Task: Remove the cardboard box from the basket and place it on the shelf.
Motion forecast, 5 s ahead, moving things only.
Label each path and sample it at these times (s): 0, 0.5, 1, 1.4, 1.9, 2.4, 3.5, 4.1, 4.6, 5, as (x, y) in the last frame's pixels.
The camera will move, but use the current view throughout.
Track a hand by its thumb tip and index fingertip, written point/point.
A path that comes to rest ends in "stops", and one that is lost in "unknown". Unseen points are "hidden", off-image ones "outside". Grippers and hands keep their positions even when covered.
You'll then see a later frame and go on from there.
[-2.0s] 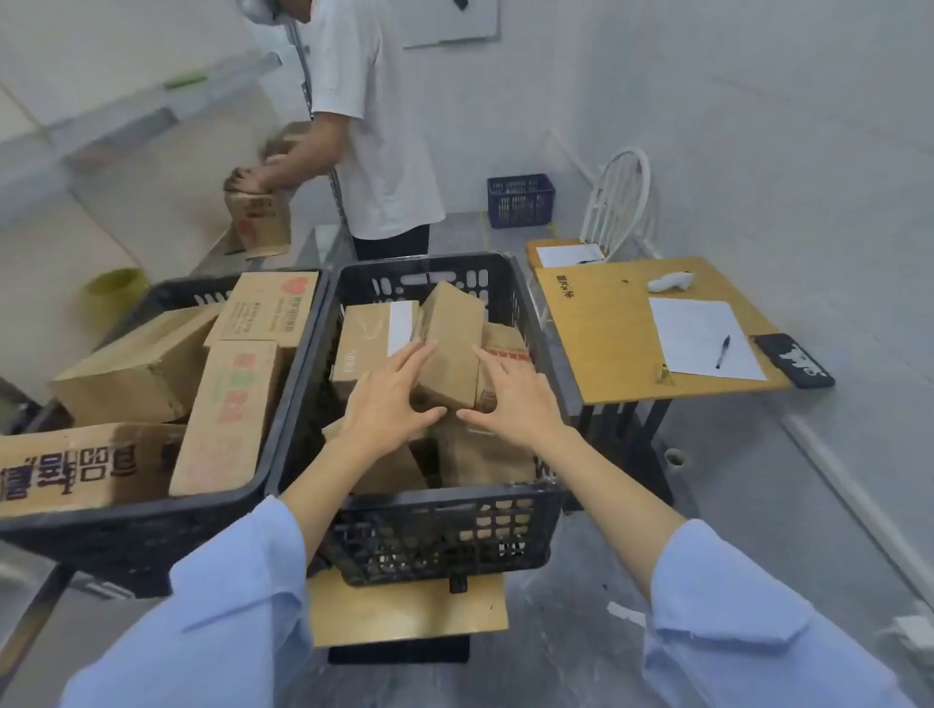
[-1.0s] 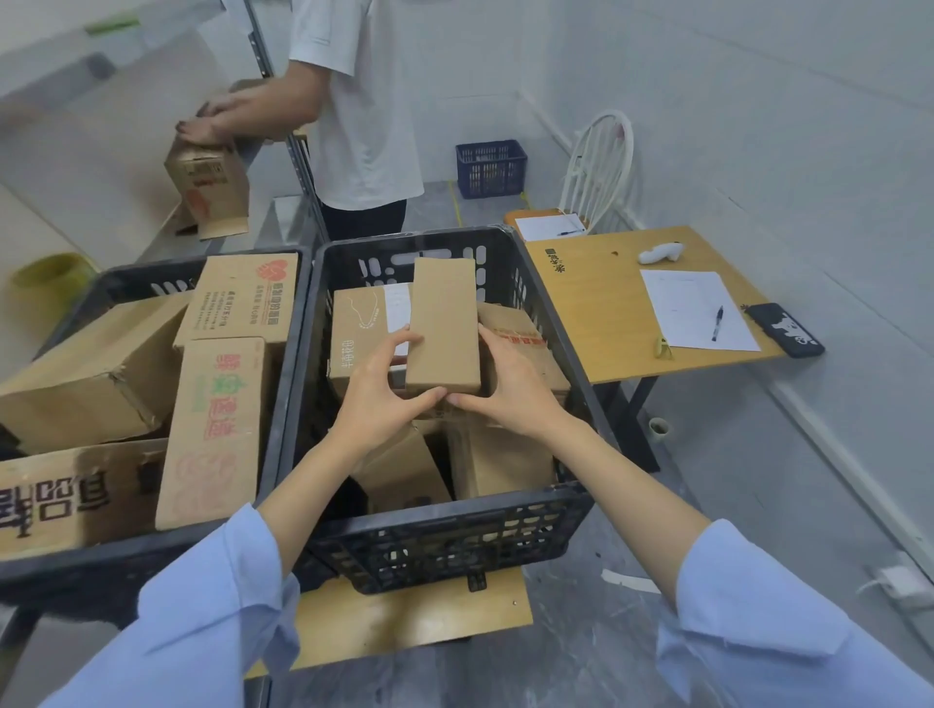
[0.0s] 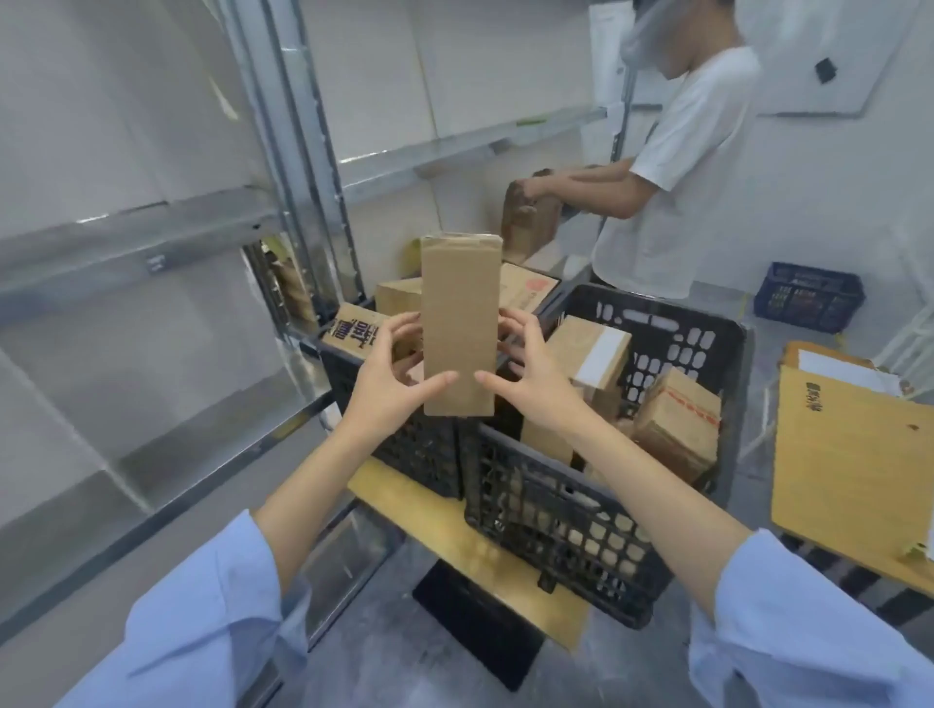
tall cardboard box with white label marked 1-1: (460, 324) (227, 347) outside outside outside hidden hidden hidden hidden hidden
left hand: (459, 370)/(424, 313) (237, 421)/(180, 368) outside outside outside unknown
right hand: (473, 373)/(500, 307) (254, 422)/(288, 340) (38, 488)/(65, 406) outside outside unknown

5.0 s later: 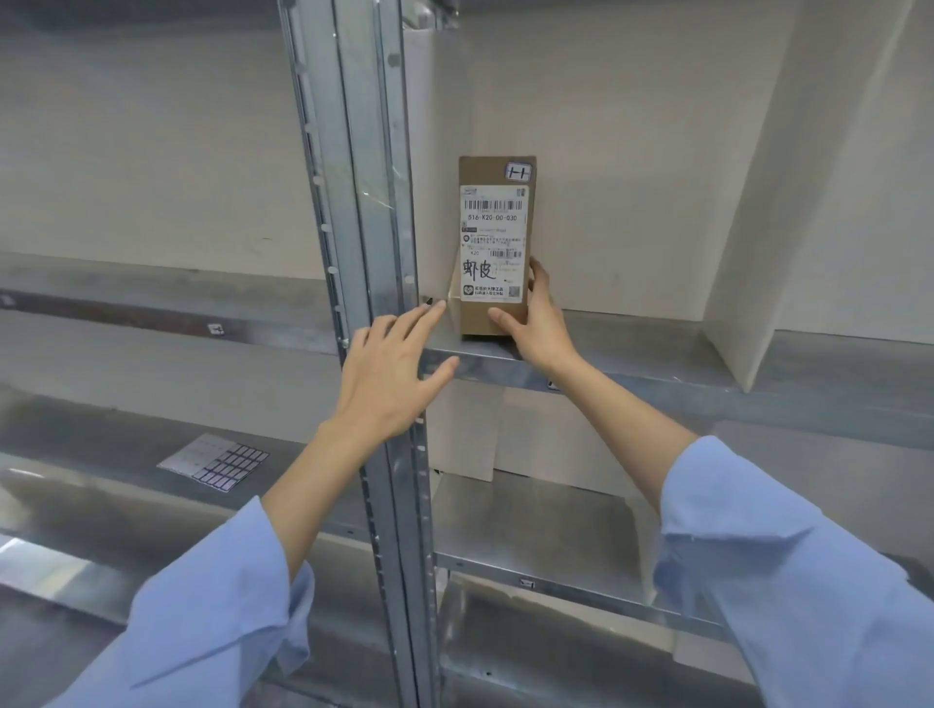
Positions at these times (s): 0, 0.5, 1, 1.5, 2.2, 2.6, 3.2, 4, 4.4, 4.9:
left hand: (453, 355)/(439, 299) (459, 376)/(444, 318) (704, 429)/(670, 358) outside unknown
right hand: (494, 314)/(530, 263) (495, 322)/(538, 273) (749, 410)/(758, 340) outside unknown

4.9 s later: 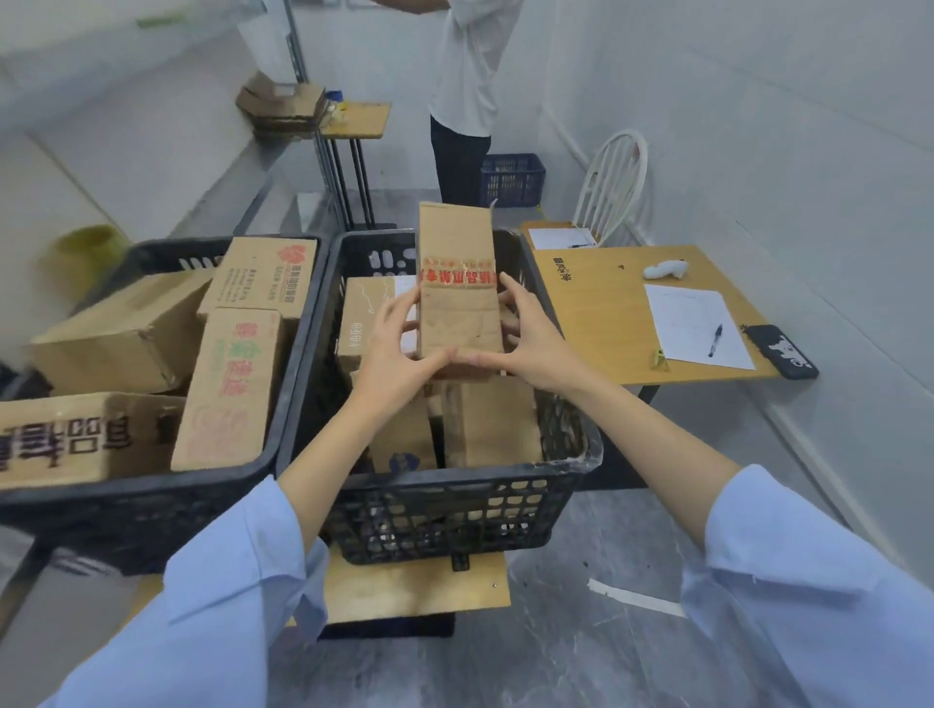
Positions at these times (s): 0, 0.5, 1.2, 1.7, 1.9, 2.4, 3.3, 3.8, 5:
cardboard box with red print marked 2-2: (458, 289) (280, 309) outside hidden hidden hidden hidden hidden hidden
left hand: (457, 344)/(425, 282) (297, 381)/(231, 326) outside unknown
right hand: (458, 356)/(495, 275) (321, 364)/(330, 289) outside unknown

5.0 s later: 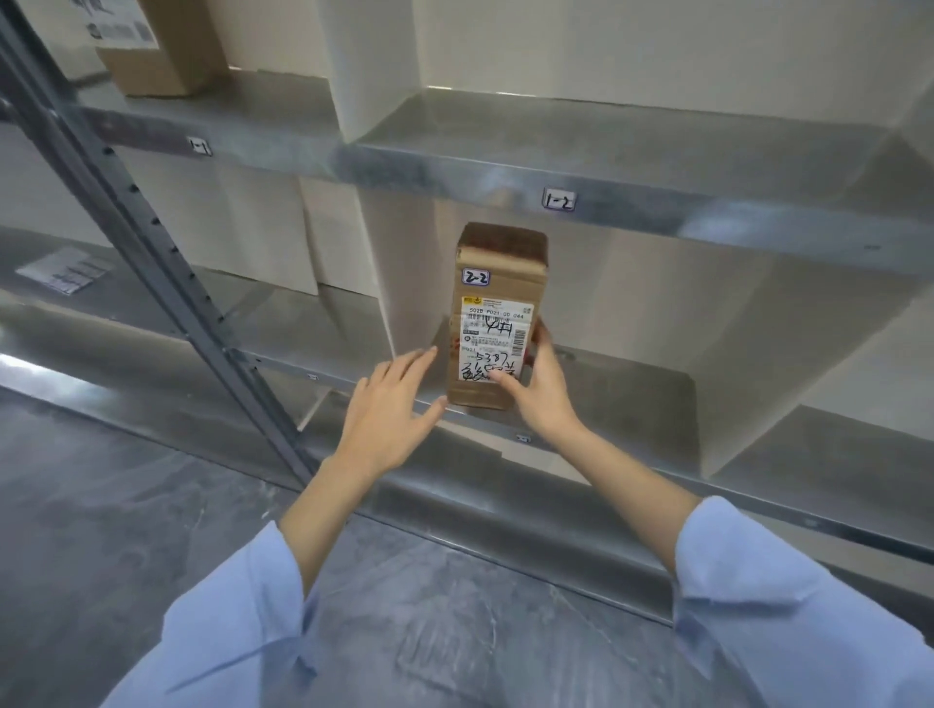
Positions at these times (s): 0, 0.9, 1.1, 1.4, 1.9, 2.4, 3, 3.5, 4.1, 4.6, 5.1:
cardboard box with red print marked 2-2: (495, 317) (477, 303) stops
left hand: (445, 391)/(432, 341) (440, 381)/(437, 343) (445, 376)/(443, 339) (498, 380)/(498, 338) (898, 570)/(892, 474) unknown
right hand: (488, 373)/(528, 315) (472, 349)/(510, 312) (487, 350)/(526, 318) (538, 363)/(569, 337) outside unknown

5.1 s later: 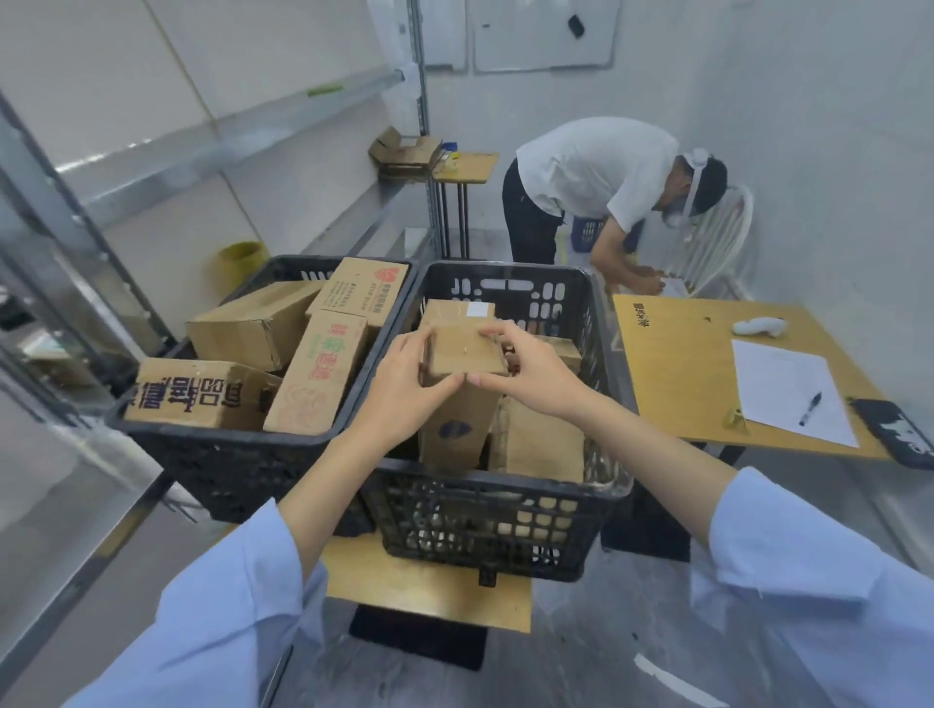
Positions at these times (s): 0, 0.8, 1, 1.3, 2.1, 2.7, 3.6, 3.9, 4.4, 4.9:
tall cardboard box with white label marked 2-1: (464, 382) (460, 396) (428, 407) (352, 434) outside hidden hidden hidden hidden hidden
left hand: (461, 371)/(436, 318) (445, 421)/(385, 352) (418, 450)/(364, 396) (357, 470)/(269, 415) (128, 671)/outside unknown
right hand: (470, 374)/(478, 330) (460, 414)/(469, 320) (438, 424)/(446, 343) (384, 407)/(395, 373) (171, 623)/(135, 462) unknown

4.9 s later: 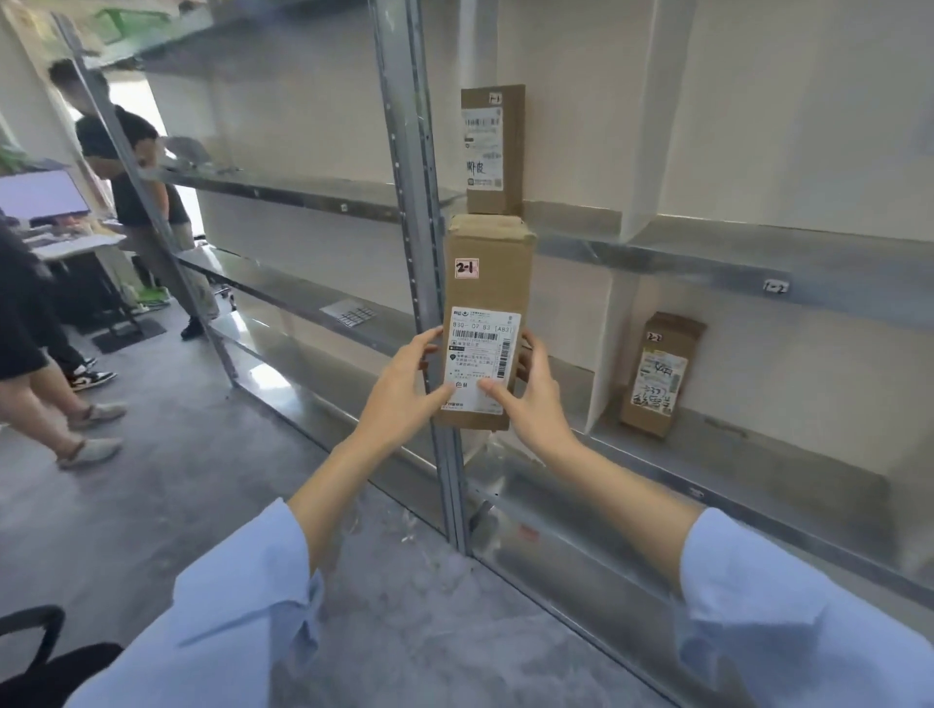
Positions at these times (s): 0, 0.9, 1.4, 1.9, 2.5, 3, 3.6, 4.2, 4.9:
tall cardboard box with white label marked 2-1: (485, 323) (480, 309) (481, 311) (471, 308) (471, 308) hidden hidden hidden hidden
left hand: (458, 383)/(442, 326) (436, 348)/(435, 328) (433, 355)/(432, 335) (425, 351)/(428, 330) (498, 347)/(511, 316) (900, 550)/outside unknown
right hand: (481, 381)/(515, 328) (487, 351)/(512, 330) (487, 348)/(509, 331) (483, 348)/(513, 333) (553, 374)/(598, 347) outside unknown

